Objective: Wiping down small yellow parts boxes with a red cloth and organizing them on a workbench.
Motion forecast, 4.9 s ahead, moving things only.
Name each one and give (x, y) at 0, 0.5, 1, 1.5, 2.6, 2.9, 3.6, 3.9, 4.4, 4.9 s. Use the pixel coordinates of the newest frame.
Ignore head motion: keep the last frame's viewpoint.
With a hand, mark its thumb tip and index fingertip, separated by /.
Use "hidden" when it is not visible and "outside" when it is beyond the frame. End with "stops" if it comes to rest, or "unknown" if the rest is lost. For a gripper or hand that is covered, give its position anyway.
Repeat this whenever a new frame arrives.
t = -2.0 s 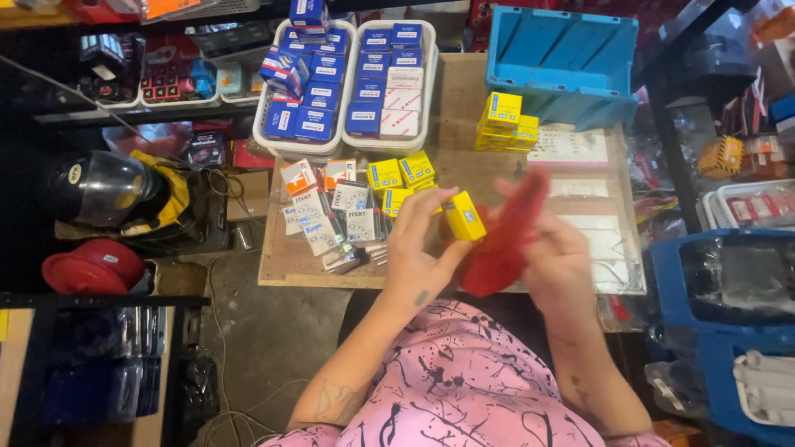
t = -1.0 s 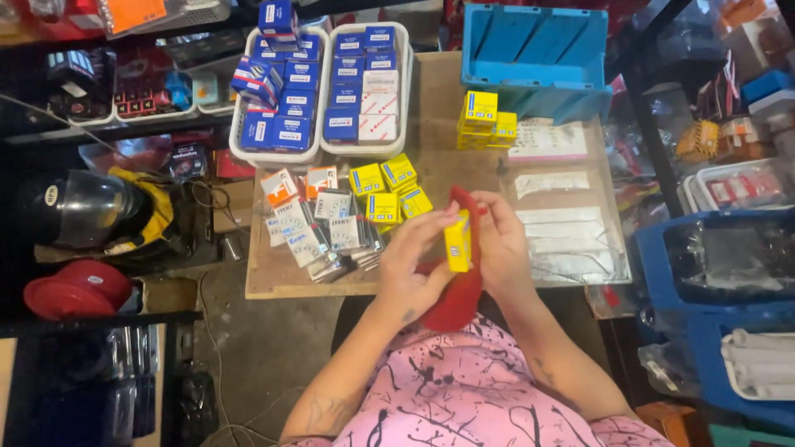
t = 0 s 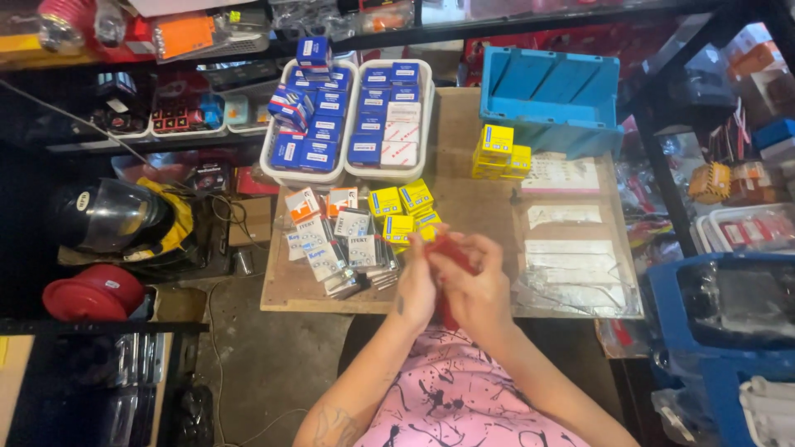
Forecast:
red cloth: (450, 263) (465, 275) (464, 275) (437, 269) (469, 287) (468, 284) (563, 255) (587, 248) (529, 250) (489, 252)
small yellow parts box: (457, 238) (446, 244) (474, 276) (473, 231) (516, 151) stops
small yellow parts box: (429, 225) (429, 225) (429, 225) (429, 225) (429, 225) (429, 225) (446, 233) (476, 247) (465, 254) (465, 257)
left hand: (419, 216)/(439, 226) (457, 258)/(459, 226) (484, 301)/(476, 259) (467, 268)/(474, 210) (458, 308)/(464, 278) (460, 283)/(462, 273) (470, 256)/(465, 236) (475, 274)/(476, 221) (465, 272)/(454, 227) (458, 279)/(444, 236)
right hand: (440, 266)/(426, 250) (473, 243)/(470, 255) (508, 262)/(458, 264) (478, 278)/(498, 236) (517, 180)/(529, 138) (515, 179)/(545, 152) (597, 245)/(586, 225) (660, 237)/(622, 214) (519, 293)/(530, 266) (458, 270)/(457, 258)

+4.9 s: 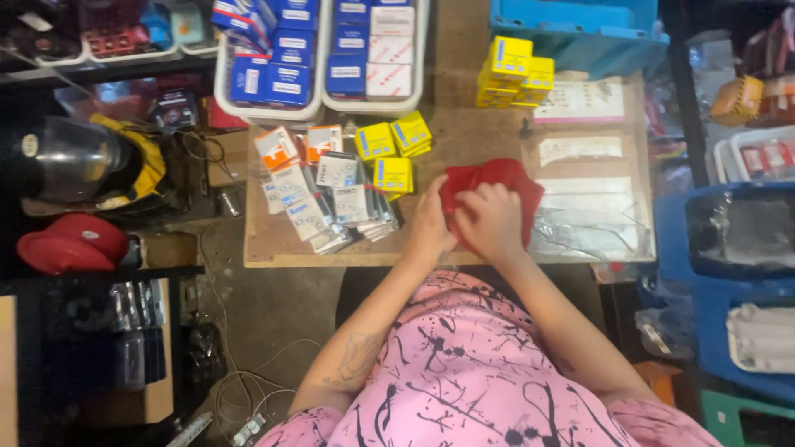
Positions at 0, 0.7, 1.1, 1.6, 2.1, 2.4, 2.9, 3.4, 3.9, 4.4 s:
red cloth: (494, 192) (529, 179) (516, 186) (517, 189) (461, 209) (547, 202) (511, 221) (482, 226) (476, 239) (514, 227)
small yellow parts box: (467, 200) (466, 204) (468, 203) (471, 201) (492, 240) (475, 226) (491, 222) (470, 190) (468, 208) (458, 195)
left hand: (459, 222)/(444, 176) (471, 226)/(446, 181) (472, 223)/(447, 174) (475, 219)/(441, 174) (487, 262)/(479, 212) (484, 258)/(467, 184) (491, 253)/(476, 192) (478, 208)/(460, 176) (473, 214)/(466, 185) (447, 201)/(433, 183)
right hand: (459, 213)/(458, 200) (469, 185)/(474, 180) (467, 214)/(462, 204) (546, 185)/(544, 177) (527, 187)/(494, 198) (534, 207)/(572, 148) (521, 182)/(510, 164) (478, 210)/(490, 167) (495, 194)/(476, 186) (585, 195)/(537, 143)

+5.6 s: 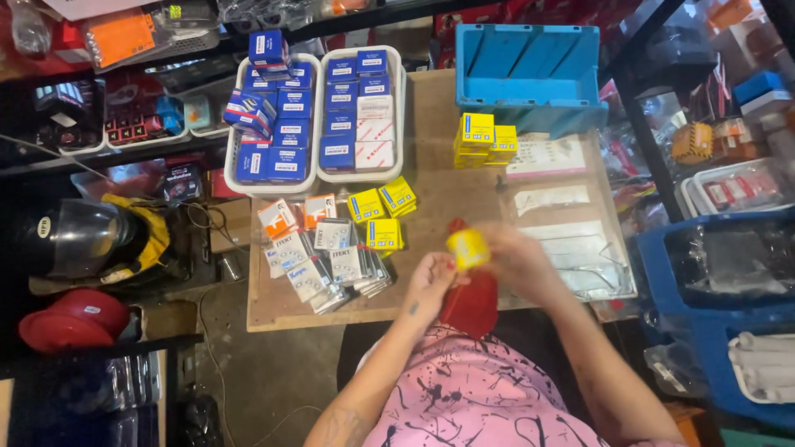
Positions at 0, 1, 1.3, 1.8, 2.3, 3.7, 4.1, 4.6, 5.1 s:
red cloth: (470, 296) (474, 277) (471, 305) (479, 281) (479, 277) (517, 277) stops
small yellow parts box: (468, 248) (505, 131) (509, 137) stops
left hand: (455, 263)/(456, 258) (459, 274)/(459, 273) (471, 229)/(467, 225) (423, 181)/(421, 173) (416, 182)/(417, 173) (456, 282)/(434, 235) (448, 279)/(432, 234) (456, 281)/(431, 234) (457, 277)/(427, 231)
right hand: (478, 267)/(478, 246) (508, 154)/(512, 133) (476, 265)/(480, 252) (536, 234)/(527, 240) (530, 231)/(525, 235) (451, 261)/(452, 267) (437, 266)/(438, 252) (439, 255)/(442, 244) (436, 264)/(449, 235)

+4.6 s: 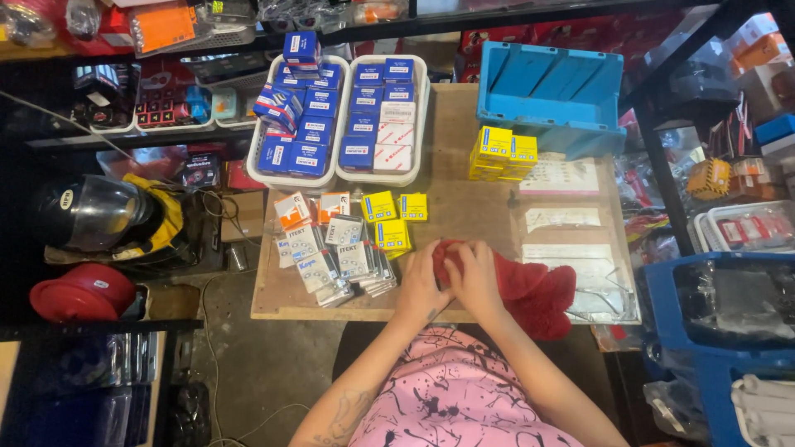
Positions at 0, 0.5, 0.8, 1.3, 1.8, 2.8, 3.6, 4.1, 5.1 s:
red cloth: (519, 288) (518, 285) (521, 289) (484, 291) (488, 298) (467, 242) (479, 244) (492, 253) (466, 273)
small yellow parts box: hidden hidden (461, 290) (469, 302) (491, 282) hidden (471, 254) (487, 255) (456, 237)
left hand: (460, 289)/(439, 239) (461, 285)/(435, 236) (475, 298)/(443, 244) (513, 345)/(443, 240) (437, 266)/(439, 260) (470, 237)/(463, 214) (481, 278)/(482, 249) (477, 288)/(487, 275) (424, 230)/(432, 220)
right hand: (445, 262)/(449, 251) (441, 271)/(456, 243) (454, 267)/(453, 253) (479, 292)/(474, 247) (508, 281)/(510, 233) (471, 260)/(480, 203) (491, 244)/(490, 221) (511, 214)/(532, 203) (495, 253)/(503, 223)

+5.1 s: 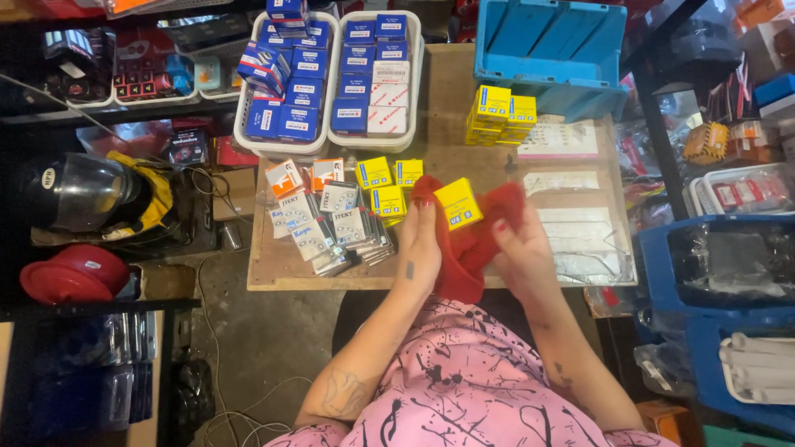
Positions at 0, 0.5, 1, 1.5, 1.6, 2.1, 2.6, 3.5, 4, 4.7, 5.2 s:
red cloth: (467, 242) (459, 251) (465, 259) (467, 256) (467, 256) (465, 262) (453, 271) (470, 229) (489, 246) (482, 253) (495, 251)
small yellow parts box: (458, 204) (473, 218) (557, 99) (524, 96) (521, 94) (514, 111) stops
small yellow parts box: (409, 173) (409, 173) (409, 173) (409, 173) (409, 173) (420, 168) (429, 216) (456, 241) (466, 211) (458, 212) (457, 229)
left hand: (424, 198)/(431, 189) (451, 211)/(456, 199) (465, 237)/(451, 239) (466, 235)/(452, 240) (466, 237)/(452, 241) (462, 229)/(453, 222) (431, 211)/(429, 192) (478, 260)/(480, 226) (466, 247)/(458, 185) (455, 243)/(457, 187) (459, 244)/(466, 194)
right hand: (497, 221)/(505, 190) (474, 256)/(477, 208) (555, 132)/(575, 93) (532, 126)/(530, 96) (531, 125)/(532, 95) (420, 189)/(422, 155) (444, 248)/(462, 182) (471, 204)/(466, 189) (469, 250)/(486, 210) (452, 253)/(466, 210) (470, 237)/(479, 214)

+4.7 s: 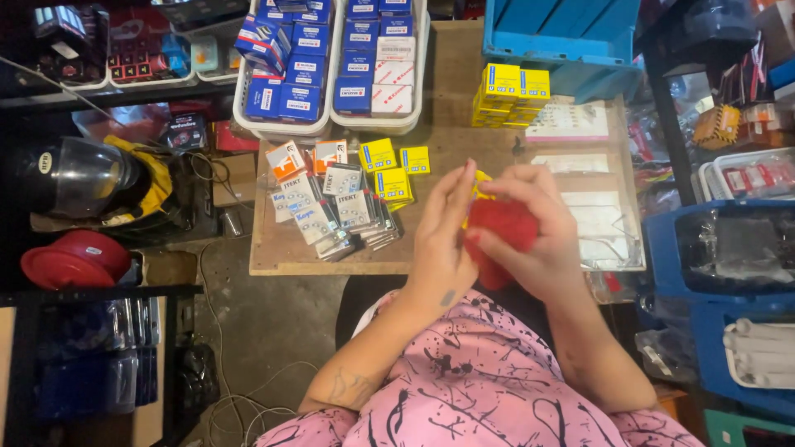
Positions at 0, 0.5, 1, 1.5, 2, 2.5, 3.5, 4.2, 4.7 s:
red cloth: (499, 233) (513, 231) (511, 233) (500, 240) (496, 224) (493, 238) (509, 237) (468, 220) (491, 213)
small yellow parts box: (478, 189) (476, 207) (471, 223) (461, 217) (462, 209) (456, 215) (468, 222) (443, 198) (455, 198)
left hand: (470, 222)/(476, 163) (474, 224)/(486, 170) (476, 228)/(485, 175) (473, 233)/(479, 170) (476, 240)/(472, 173) (462, 253)/(466, 178) (462, 259)/(456, 206) (428, 173)/(469, 161) (419, 179)/(461, 170)
right hand: (468, 233)/(483, 188) (487, 216)/(498, 192) (490, 205)/(492, 183) (473, 214)/(481, 178) (483, 197)/(489, 180) (467, 219)/(482, 190) (497, 210)/(502, 180) (456, 201)/(457, 182) (473, 199)/(487, 187)

